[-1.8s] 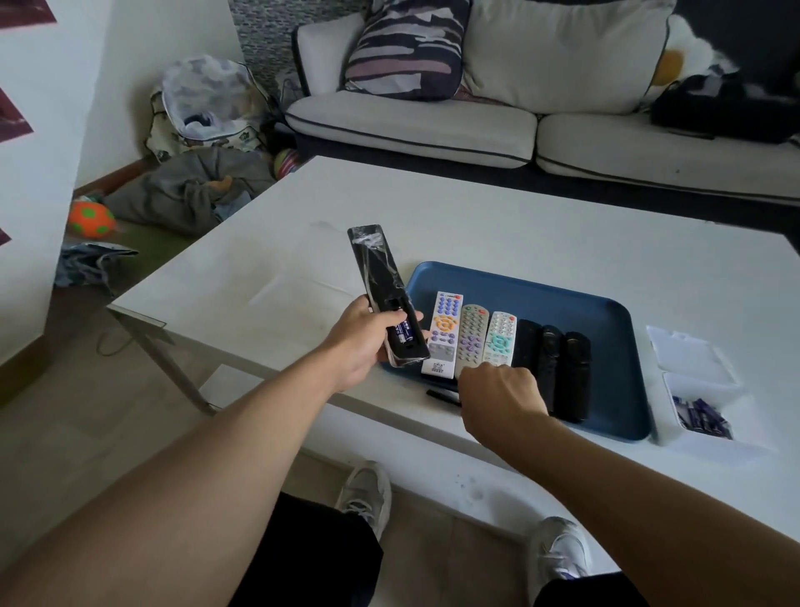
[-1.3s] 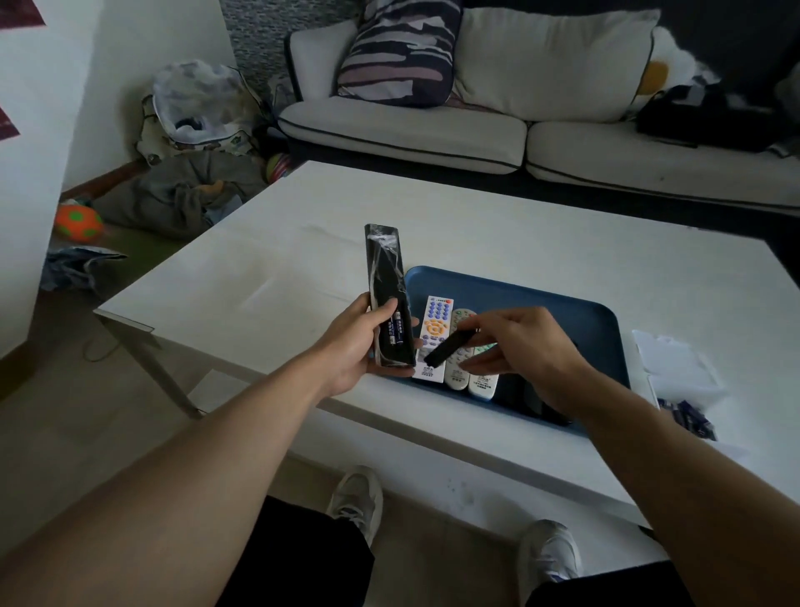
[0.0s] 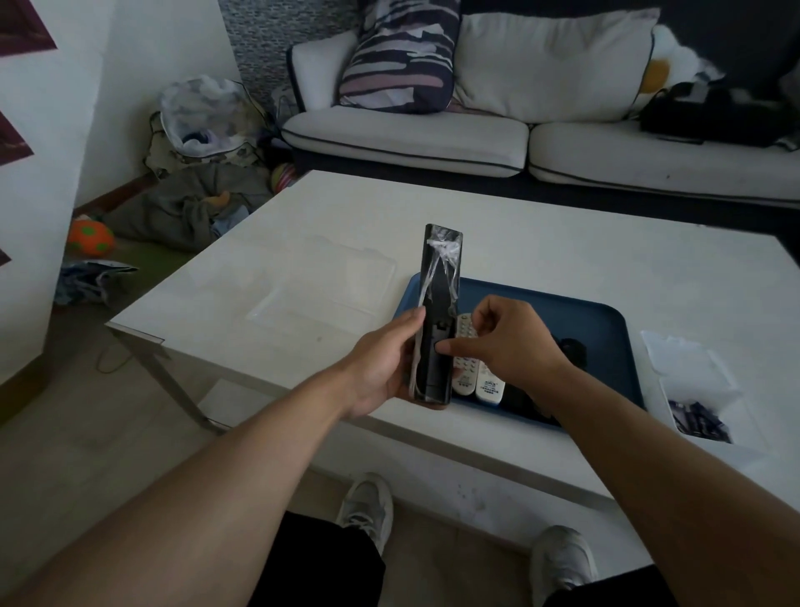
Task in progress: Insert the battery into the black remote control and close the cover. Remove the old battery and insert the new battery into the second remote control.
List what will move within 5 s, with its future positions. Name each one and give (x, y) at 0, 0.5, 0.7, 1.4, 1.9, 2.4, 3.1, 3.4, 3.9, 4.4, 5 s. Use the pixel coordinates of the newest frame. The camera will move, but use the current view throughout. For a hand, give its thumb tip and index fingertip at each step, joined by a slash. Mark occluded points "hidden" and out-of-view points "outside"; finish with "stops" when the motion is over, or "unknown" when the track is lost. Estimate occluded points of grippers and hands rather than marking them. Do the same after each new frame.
black remote in clear plastic wrap: (438, 313) (404, 326) (405, 326) (412, 320) (420, 319) stops
white-faced remote with dark back: (440, 342) (440, 342) (440, 342) (440, 342) (440, 342) (442, 325) (474, 294) (424, 274) (410, 276) (397, 289) (382, 328)
black battery cover: hidden hidden hidden hidden hidden hidden hidden hidden (454, 299) (443, 311) (472, 362)
left hand: (425, 310)/(453, 322) (417, 345)/(391, 310) (423, 358)/(414, 320) (422, 346)/(412, 322) (448, 366)/(421, 322) (458, 358)/(420, 321) (472, 338)/(465, 289) (438, 284)/(442, 266) (431, 271)/(433, 276) (429, 302)/(423, 299) (414, 330)/(405, 335)
right hand: (438, 346)/(478, 333) (436, 365)/(452, 356) (457, 372)/(449, 351) (467, 328)/(460, 318) (459, 316)/(466, 315) (456, 290)/(466, 287) (512, 247)/(516, 258) (468, 298)/(471, 321) (461, 294)/(459, 309) (452, 309)/(455, 311) (463, 377)/(479, 370)

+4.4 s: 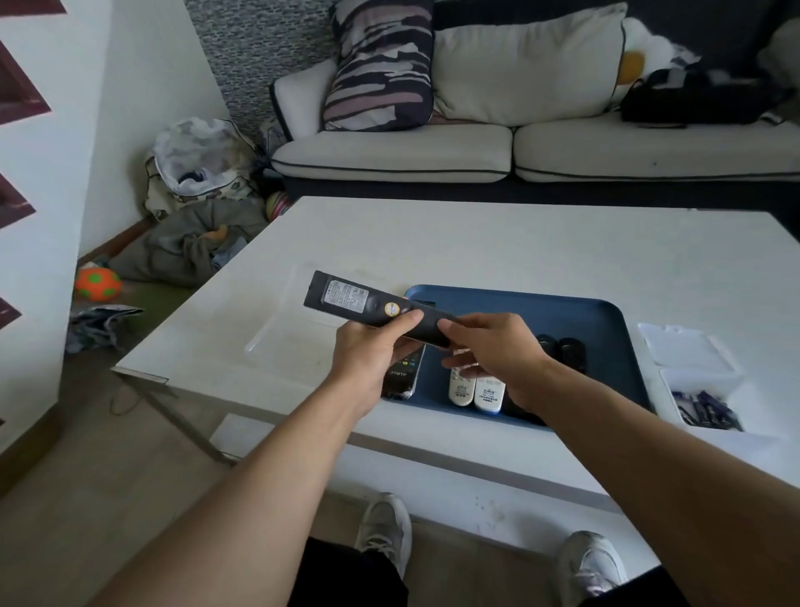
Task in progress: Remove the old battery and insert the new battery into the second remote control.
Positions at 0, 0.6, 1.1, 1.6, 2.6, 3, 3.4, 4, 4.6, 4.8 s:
white-faced remote with dark back: (382, 309) (375, 348) (383, 345) (403, 341) (427, 322) (422, 313) (406, 323) (406, 339) stops
black battery cover: (431, 327) (466, 373) (483, 439) (490, 439) stops
pair of blue and orange batteries: hidden (416, 365) (421, 364) (432, 362) (426, 373) (417, 370) (408, 366) hidden hidden hidden
left hand: (418, 318)/(413, 315) (408, 346)/(401, 351) (414, 347)/(406, 349) (422, 337)/(422, 338) (422, 303)/(447, 315) (418, 292)/(438, 320) (398, 302)/(427, 322) (405, 319)/(429, 338) stops
right hand: (442, 323)/(446, 324) (461, 389)/(477, 380) (481, 467)/(502, 426) (484, 460)/(519, 428) (425, 351)/(433, 348) (423, 347)/(422, 351) (416, 355)/(408, 353) (402, 388)/(395, 383) (414, 390)/(411, 384) (417, 390)/(410, 390)

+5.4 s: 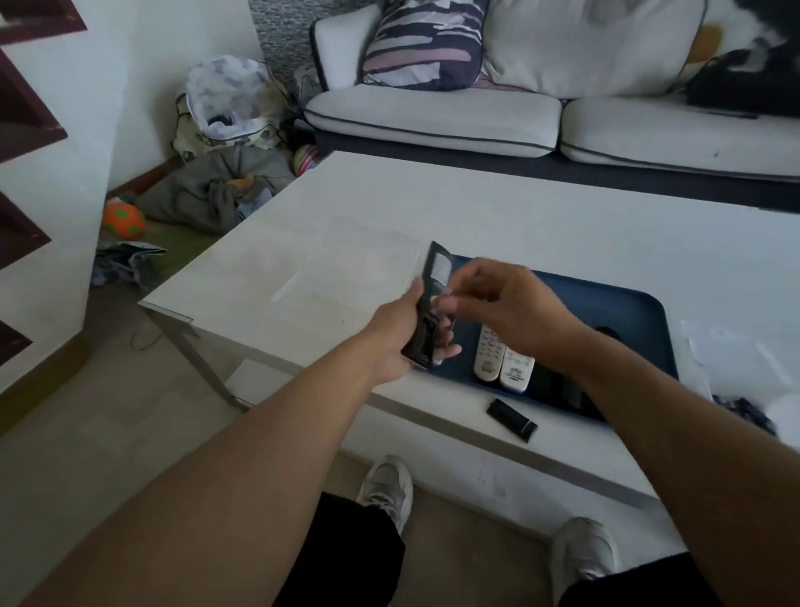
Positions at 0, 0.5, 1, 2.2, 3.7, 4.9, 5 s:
white-faced remote with dark back: (429, 304) (341, 286) (302, 279) (463, 315) (468, 330) stops
pair of blue and orange batteries: hidden (450, 334) (362, 313) hidden hidden hidden hidden
left hand: (420, 279)/(450, 307) (323, 272)/(352, 286) (278, 271)/(304, 275) (463, 296)/(475, 311) (559, 333)/(566, 334) (584, 343)/(603, 342) (588, 341)/(605, 342)
right hand: (444, 302)/(448, 297) (433, 322)/(425, 321) (372, 310)/(358, 317) (463, 378)/(473, 345) (746, 386)/(732, 390) (776, 427)/(755, 411) (765, 422)/(748, 407)

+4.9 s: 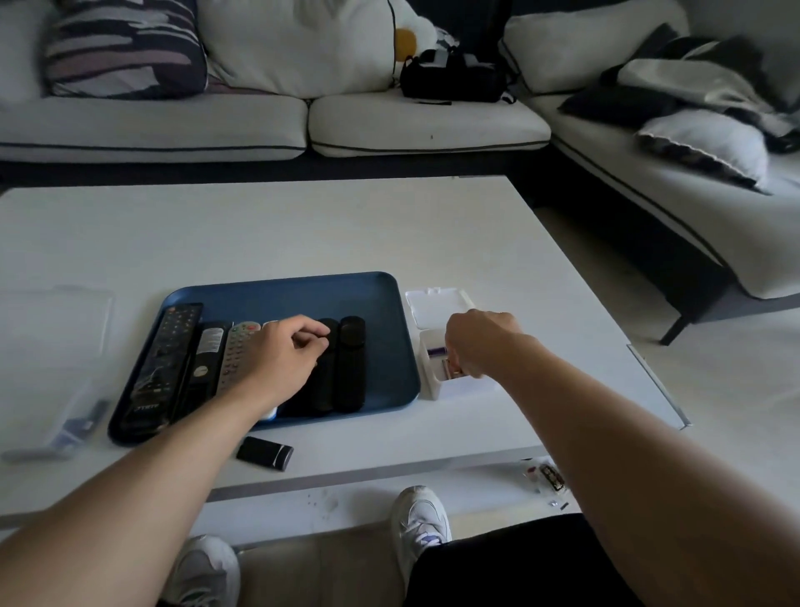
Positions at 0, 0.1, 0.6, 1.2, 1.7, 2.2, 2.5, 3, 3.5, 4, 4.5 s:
left hand: (322, 342)/(331, 338) (325, 340)/(332, 337) (378, 352)/(376, 340) (380, 347)/(378, 336) (396, 348)/(391, 336) (445, 380)/(433, 335) (456, 395)/(439, 334) (459, 406)/(437, 341) (461, 402)/(438, 339) (457, 390)/(435, 336) (461, 387)/(434, 337)
right hand: (474, 358)/(460, 350) (466, 357)/(456, 349) (476, 363)/(460, 360) (450, 367)/(447, 362) (451, 368)/(443, 361) (443, 369)/(437, 370) (452, 359)/(438, 364) (473, 375)/(450, 375) (480, 355)/(462, 346) (484, 348)/(465, 348) (475, 360)/(452, 356)

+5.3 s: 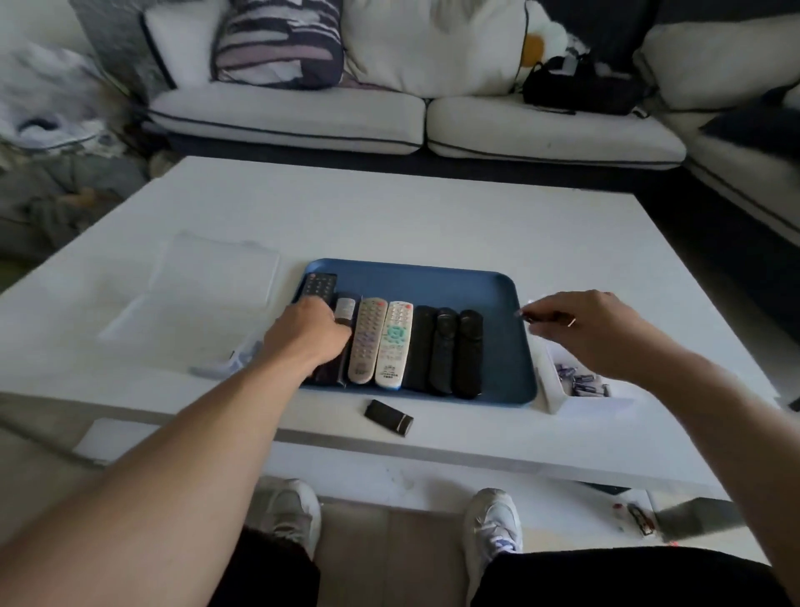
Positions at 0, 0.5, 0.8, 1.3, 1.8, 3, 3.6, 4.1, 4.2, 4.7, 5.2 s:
white-faced remote with dark back: (339, 335) (339, 335) (338, 336) (337, 313) (345, 287) (372, 285) (384, 293) (388, 298) (387, 299) (372, 297) (351, 292)
black and gold battery: (556, 319) (390, 274) (370, 287) hidden hidden hidden (396, 315) (389, 332) (389, 335) (381, 334) (362, 328)
black and gold battery: hidden hidden (391, 337) hidden hidden hidden hidden hidden hidden (453, 341) (436, 330)
left hand: (344, 327)/(333, 324) (345, 388)/(323, 375) (340, 387)/(332, 375) (342, 354)/(331, 344) (331, 267)/(335, 307) (368, 279)/(387, 281) (381, 289)/(402, 294) (396, 297)/(410, 299) (399, 305)/(409, 300) (385, 309)/(391, 303) (363, 300)/(367, 293)
right hand: (534, 326)/(522, 322) (386, 276)/(361, 273) (370, 289)/(350, 279) (341, 309)/(354, 342) (351, 315)/(375, 322) (392, 292)/(384, 285) (397, 323)/(401, 307) (390, 329)/(395, 308) (386, 331)/(403, 311) (419, 318)/(413, 310) (424, 315)/(414, 312)

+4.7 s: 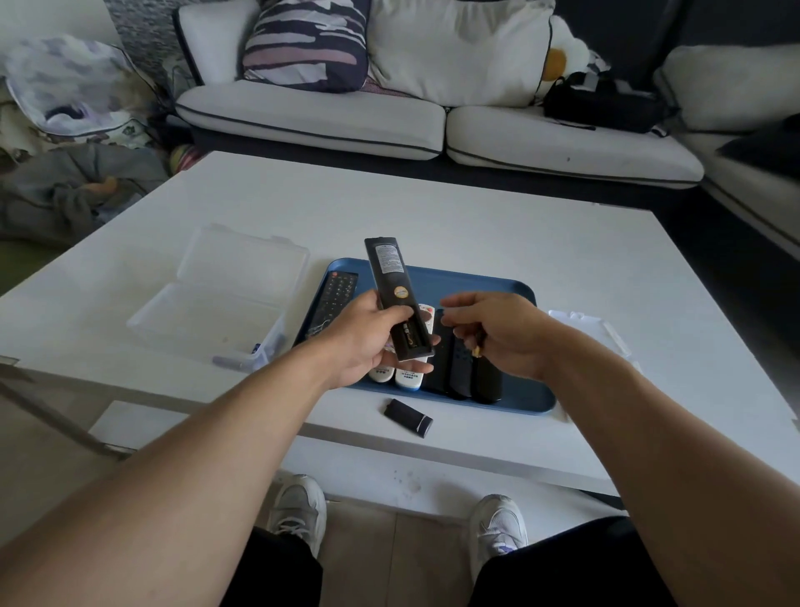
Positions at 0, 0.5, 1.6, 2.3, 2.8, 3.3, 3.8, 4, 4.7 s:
white-faced remote with dark back: (399, 298) (378, 292) (372, 284) (373, 282) (370, 283) (371, 285) (381, 295) (374, 295) (331, 296)
black and gold battery: (408, 335) (388, 328) (405, 319) (405, 319) (406, 317) (401, 326) (400, 341) (394, 342) (354, 322)
black and gold battery: (479, 345) (463, 334) (418, 301) (424, 297) (416, 303) (411, 318) (411, 334) (403, 335) (362, 315)
left hand: (413, 310)/(419, 306) (392, 300)/(395, 294) (397, 300)/(397, 293) (399, 298)/(390, 286) (400, 294)/(390, 289) (408, 298)/(393, 293) (412, 316)/(399, 302) (406, 317)/(394, 301) (346, 287)/(350, 290)
right hand: (447, 321)/(441, 313) (452, 318)/(441, 315) (426, 307)/(422, 300) (427, 292)/(430, 304) (434, 302)/(420, 298) (417, 319)/(429, 323) (409, 342)/(434, 336) (401, 339)/(426, 335) (403, 434)/(425, 408)

